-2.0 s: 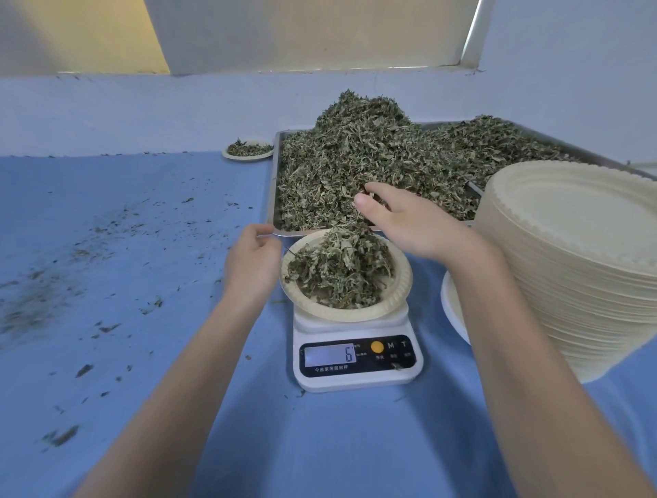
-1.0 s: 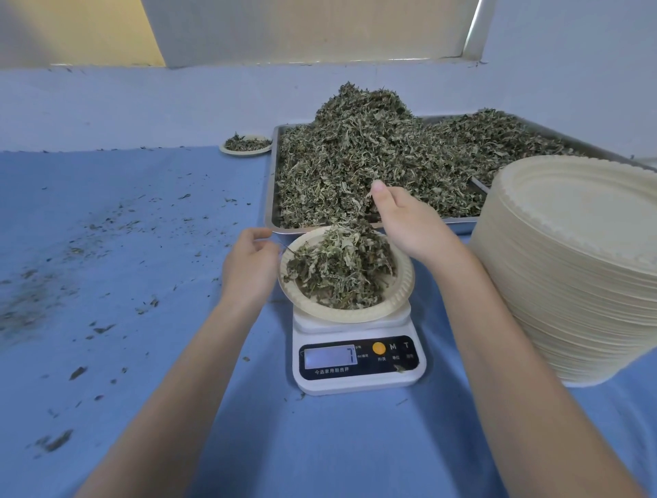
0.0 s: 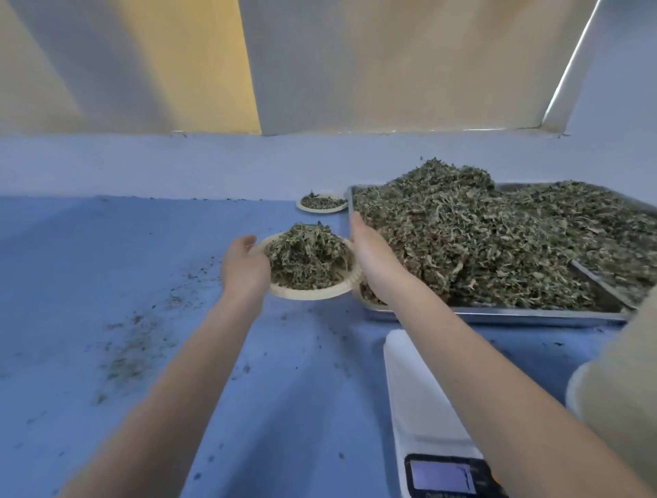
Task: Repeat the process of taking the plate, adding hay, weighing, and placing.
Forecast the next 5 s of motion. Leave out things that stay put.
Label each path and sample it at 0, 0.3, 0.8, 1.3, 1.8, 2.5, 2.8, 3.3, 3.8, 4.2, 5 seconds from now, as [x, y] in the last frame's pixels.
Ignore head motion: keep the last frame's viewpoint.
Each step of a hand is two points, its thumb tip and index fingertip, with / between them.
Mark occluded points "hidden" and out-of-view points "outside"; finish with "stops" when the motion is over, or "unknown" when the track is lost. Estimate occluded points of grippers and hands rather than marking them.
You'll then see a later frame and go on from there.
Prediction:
beige paper plate: [309, 265] [294, 236] [324, 228] stops
beige paper plate: outside outside outside outside outside outside outside [653, 260] [438, 318] [444, 363] [445, 372]
left hand: [256, 244]/[248, 233] [253, 229]/[245, 219] [299, 223]/[286, 218] [309, 203]/[303, 201] [526, 220]/[545, 213] outside outside [582, 227]/[596, 220] [377, 284]/[397, 277] [384, 319]/[388, 305] [362, 302]/[365, 302]
right hand: [352, 207]/[350, 220] [346, 183]/[344, 199] [360, 178]/[353, 190] [363, 171]/[354, 186] [536, 180]/[490, 183] outside outside outside [485, 287]/[473, 290] [507, 311]/[488, 306] [532, 307]/[507, 304]

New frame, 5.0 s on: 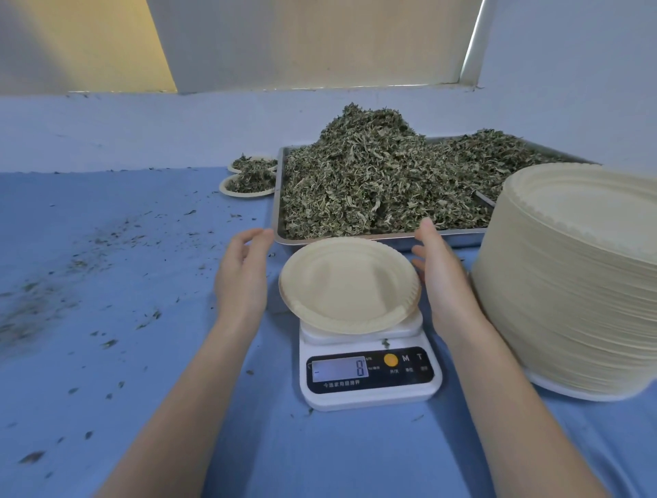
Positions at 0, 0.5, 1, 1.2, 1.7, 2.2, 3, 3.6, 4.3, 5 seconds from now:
handful of dried hay: hidden hidden hidden [334, 218] [323, 223] [319, 241] [346, 219] [347, 284] stops
left hand: [266, 229]/[271, 229] [281, 231]/[276, 224] [310, 209]/[315, 197] [299, 213]/[308, 211] [299, 210]/[305, 215] [311, 230]/[314, 235] [325, 206]/[336, 204] [295, 222]/[321, 212] [325, 199]/[339, 190] [297, 211]/[310, 200]
right hand: [425, 217]/[412, 225] [420, 246]/[398, 277] [374, 200]/[373, 200] [361, 209]/[369, 216] [317, 220]/[331, 212] [310, 245]/[311, 229] [333, 223]/[330, 203] [357, 204]/[354, 205] [369, 183]/[373, 198] [356, 218]/[369, 220]

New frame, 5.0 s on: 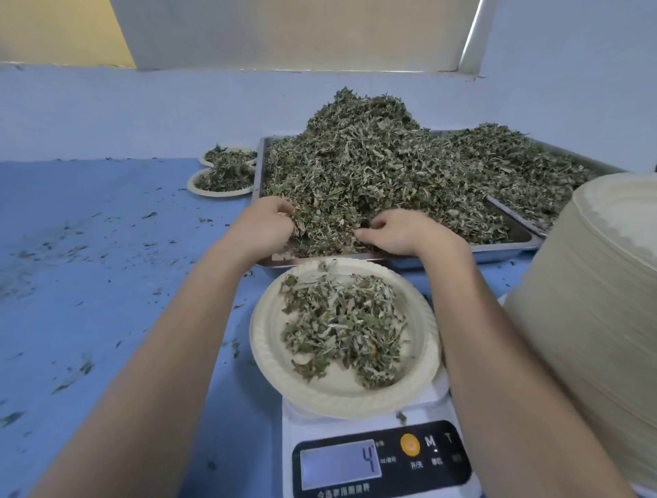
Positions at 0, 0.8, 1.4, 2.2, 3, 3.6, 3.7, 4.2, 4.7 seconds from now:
beige paper plate: [345, 336] [345, 336] [345, 336] [345, 336] [242, 264] [192, 225] [204, 223] [211, 220] [201, 218]
handful of dried hay: [343, 324] [343, 324] [343, 324] [343, 324] [243, 263] [195, 226] [206, 223] [215, 222] hidden
handful of dried hay: [326, 234] [344, 207] [345, 299] [345, 299] [240, 231] [193, 206] [204, 206] [211, 205] hidden
left hand: [280, 221]/[296, 206] [321, 213]/[341, 190] [275, 266]/[308, 261] [276, 261]/[282, 252] [146, 259]/[147, 216] [134, 205]/[128, 194] [152, 211]/[146, 203] [163, 203]/[153, 189] [232, 129]/[258, 100]
right hand: [352, 229]/[366, 229] [321, 225]/[338, 218] [349, 226]/[330, 233] [370, 247]/[355, 239] [289, 154]/[293, 183] [225, 113]/[234, 145] [231, 118]/[240, 143] [220, 122]/[218, 155] [243, 98]/[232, 139]

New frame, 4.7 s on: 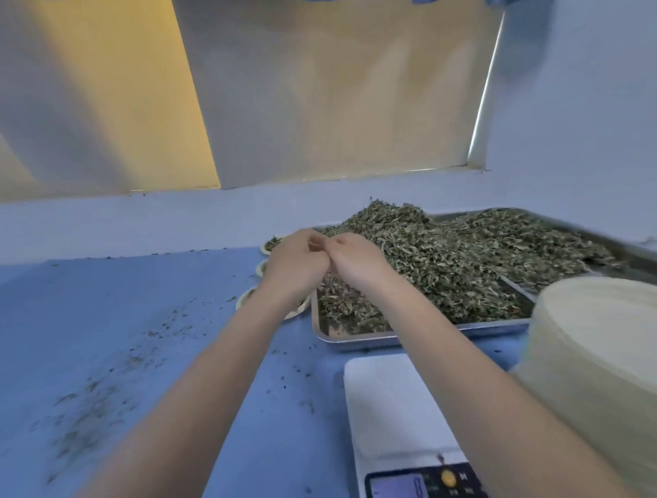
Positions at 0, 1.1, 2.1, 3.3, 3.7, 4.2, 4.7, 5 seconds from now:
beige paper plate: [611, 329] [639, 337] [655, 305] [406, 385] [405, 394] stops
left hand: [319, 260]/[333, 242] [552, 293]/[557, 293] [565, 247]/[566, 240] [353, 344]/[353, 345] [359, 345]/[351, 344] [335, 339]/[337, 341] [367, 334]/[348, 311] [367, 291]/[358, 268]
right hand: [324, 240]/[318, 264] [610, 290]/[603, 278] [622, 246]/[616, 236] [438, 351]/[424, 340] [437, 339]/[435, 338] [470, 323]/[454, 322] [440, 310]/[446, 299] [414, 283]/[435, 259]

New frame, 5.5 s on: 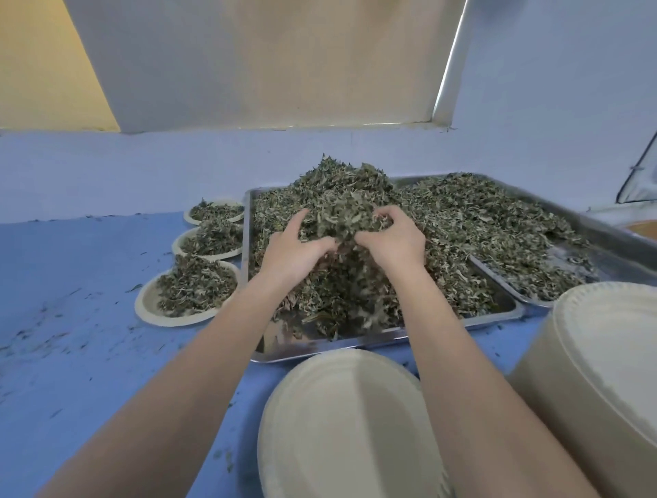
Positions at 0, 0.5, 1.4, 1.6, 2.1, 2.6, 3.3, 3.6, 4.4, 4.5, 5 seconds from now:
handful of dried hay: [344, 221] [316, 236] [361, 476] [361, 476] [361, 476] [361, 476] [348, 453] [359, 467] [357, 429] stops
left hand: [336, 240]/[309, 202] [303, 201]/[302, 214] [326, 371]/[343, 393] [345, 375]/[354, 368] [325, 354]/[349, 347] [292, 364]/[320, 345] [280, 386]/[303, 355] [283, 384]/[297, 348] [289, 393]/[263, 353] [268, 393]/[238, 356] [263, 399]/[239, 360]
right hand: [357, 233]/[370, 210] [314, 229]/[318, 200] [334, 391]/[332, 334] [343, 386]/[341, 331] [346, 373]/[344, 334] [316, 440]/[340, 365] [344, 397]/[336, 387] [331, 373]/[330, 353] [438, 369]/[410, 335] [455, 372]/[428, 330] [459, 382]/[421, 339]

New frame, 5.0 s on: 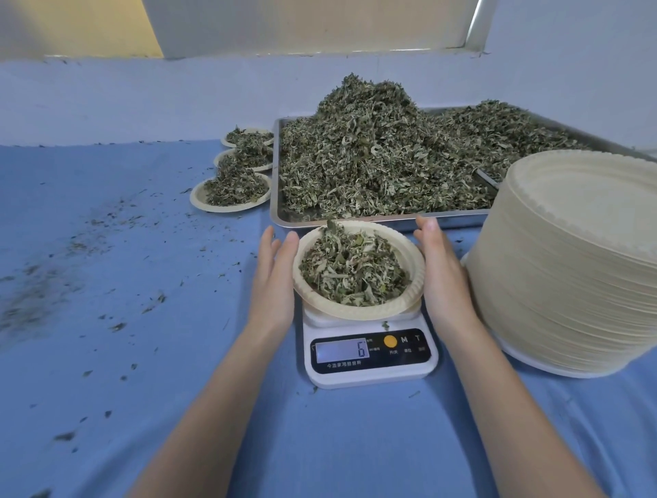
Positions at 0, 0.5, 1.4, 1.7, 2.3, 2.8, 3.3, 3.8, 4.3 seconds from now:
beige paper plate: [358, 270] [336, 246] [207, 250] [216, 245] [221, 243] stops
beige paper plate: [597, 202] [597, 202] [597, 202] [597, 202] [597, 202] [612, 209] [613, 162] [342, 201] [358, 275]
handful of dried hay: [353, 265] [337, 242] [203, 246] [210, 241] [222, 239] stops
left hand: [290, 232]/[273, 217] [283, 214]/[269, 200] [155, 236]/[161, 225] [163, 228]/[153, 221] [419, 121]/[440, 120] [522, 174]/[552, 170] [530, 96]/[548, 81] [300, 158]/[301, 154] [312, 236]/[313, 230]
right hand: [433, 220]/[413, 208] [402, 193]/[384, 190] [226, 214]/[257, 210] [230, 211]/[259, 205] [417, 90]/[399, 102] [597, 169]/[593, 158] [618, 107]/[607, 101] [399, 170]/[371, 162] [396, 242]/[388, 228]

